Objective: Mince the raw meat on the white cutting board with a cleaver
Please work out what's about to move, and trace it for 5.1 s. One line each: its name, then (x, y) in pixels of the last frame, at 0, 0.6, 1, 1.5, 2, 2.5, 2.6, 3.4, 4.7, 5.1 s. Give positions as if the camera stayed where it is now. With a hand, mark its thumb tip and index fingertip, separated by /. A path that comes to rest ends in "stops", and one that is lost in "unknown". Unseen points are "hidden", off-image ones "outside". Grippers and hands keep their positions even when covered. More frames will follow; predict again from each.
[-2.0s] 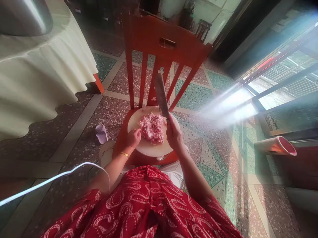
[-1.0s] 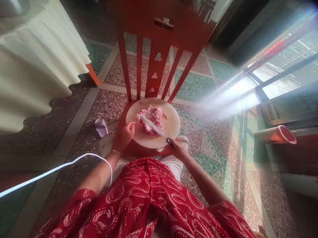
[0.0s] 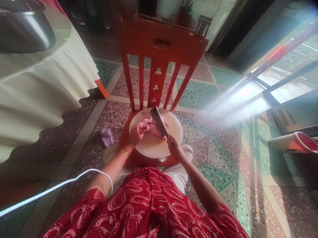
steel cleaver: (159, 122) (158, 104) (150, 122) (152, 124) (151, 124) (152, 123) (152, 104) (152, 118) (150, 127) (157, 125)
pile of raw minced meat: (152, 126) (152, 128) (146, 130) stops
left hand: (143, 132)/(141, 126) (148, 128)/(149, 124) (139, 130)/(141, 127) (140, 132)/(142, 130) (141, 132)/(142, 131) (141, 132)/(143, 131) (140, 132)/(142, 131) (141, 132)/(143, 132) (139, 135)/(141, 134) (140, 135)/(141, 134)
right hand: (169, 140)/(167, 135) (164, 131)/(165, 120) (157, 135)/(155, 125) (158, 138)/(156, 128) (158, 139)/(156, 130) (159, 138)/(157, 128) (160, 133)/(160, 122) (159, 136)/(158, 126) (158, 141)/(156, 132) (163, 139)/(162, 131)

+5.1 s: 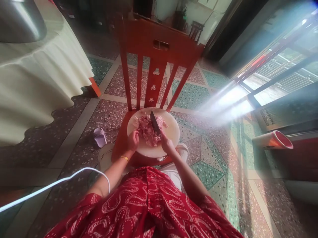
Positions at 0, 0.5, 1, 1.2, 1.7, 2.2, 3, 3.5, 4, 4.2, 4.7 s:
steel cleaver: (155, 123) (156, 123) (156, 119) (163, 95) (153, 110) (148, 124) (152, 97) (155, 111) (152, 123) (158, 109) (157, 103)
right hand: (162, 137)/(160, 129) (162, 137)/(160, 130) (162, 135)/(161, 127) (164, 129)/(165, 119) (159, 134)/(158, 125) (157, 138)/(156, 130) (160, 127)/(160, 118) (161, 131)/(160, 123) (160, 135)/(158, 128) (165, 132)/(164, 123) (164, 130)/(163, 121)

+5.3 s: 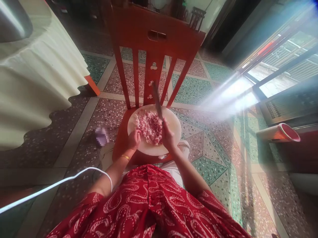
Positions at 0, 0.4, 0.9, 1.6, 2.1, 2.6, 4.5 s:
steel cleaver: (158, 102) (157, 101) (160, 109) (164, 107) (168, 104) (170, 103) (162, 108)
right hand: (163, 131)/(161, 121) (162, 129)/(162, 120) (167, 128)/(166, 120) (171, 128)/(170, 120) (174, 125)/(173, 117) (176, 125)/(177, 117) (168, 121)/(168, 114)

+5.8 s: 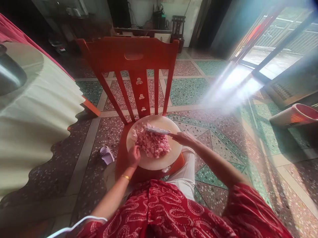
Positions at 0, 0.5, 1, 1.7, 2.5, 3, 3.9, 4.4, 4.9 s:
steel cleaver: (158, 132) (162, 134) (164, 133) (166, 133) (164, 137) (158, 132) (149, 134) (146, 140) (147, 141)
left hand: (137, 149)/(139, 148) (143, 120)/(146, 119) (149, 124)/(152, 125) (149, 126)/(150, 127) (135, 138)/(138, 137) (152, 142)/(154, 134) (138, 147)/(141, 145) (135, 149)/(137, 148) (138, 148)/(140, 147)
right hand: (173, 138)/(169, 133) (170, 147)/(167, 141) (172, 148)/(170, 142) (174, 151)/(172, 149) (171, 154)/(170, 153) (167, 154)/(166, 143) (159, 151)/(157, 141) (155, 154)/(153, 146) (157, 154)/(154, 146)

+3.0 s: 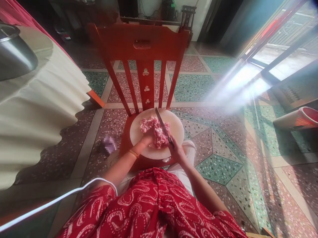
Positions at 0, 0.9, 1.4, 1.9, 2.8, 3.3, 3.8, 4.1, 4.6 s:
steel cleaver: (161, 123) (152, 124) (149, 130) (150, 131) (155, 93) (150, 120) (153, 114) (152, 130) (154, 130)
left hand: (154, 133)/(157, 126) (141, 136)/(144, 135) (138, 138)/(140, 137) (141, 138)/(143, 137) (151, 132)/(150, 127) (132, 133)/(133, 129) (138, 128)/(140, 124) (143, 136)/(146, 133) (138, 131)/(141, 129)
right hand: (169, 144)/(169, 134) (161, 141)/(160, 132) (157, 143)/(155, 136) (159, 144)/(157, 136) (166, 129)/(167, 115) (158, 140)/(156, 130) (163, 137)/(162, 126) (161, 141)/(159, 132) (161, 141)/(159, 133)

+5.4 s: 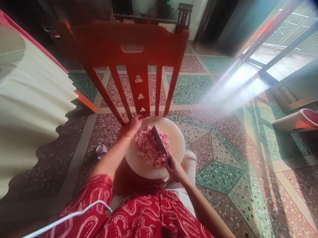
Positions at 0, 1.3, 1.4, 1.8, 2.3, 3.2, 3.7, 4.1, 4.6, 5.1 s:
steel cleaver: (159, 141) (144, 150) (145, 140) (148, 141) (147, 129) (153, 132) (149, 127) (149, 128) (148, 129) (140, 124)
left hand: (142, 120)/(145, 119) (133, 150)/(136, 148) (133, 150)/(136, 148) (134, 149)/(136, 147) stops
right hand: (166, 163)/(165, 150) (155, 171)/(153, 157) (156, 170)/(154, 154) (159, 166)/(157, 152) (161, 164)/(158, 149) (163, 158)/(162, 145) (159, 154)/(159, 140) unknown

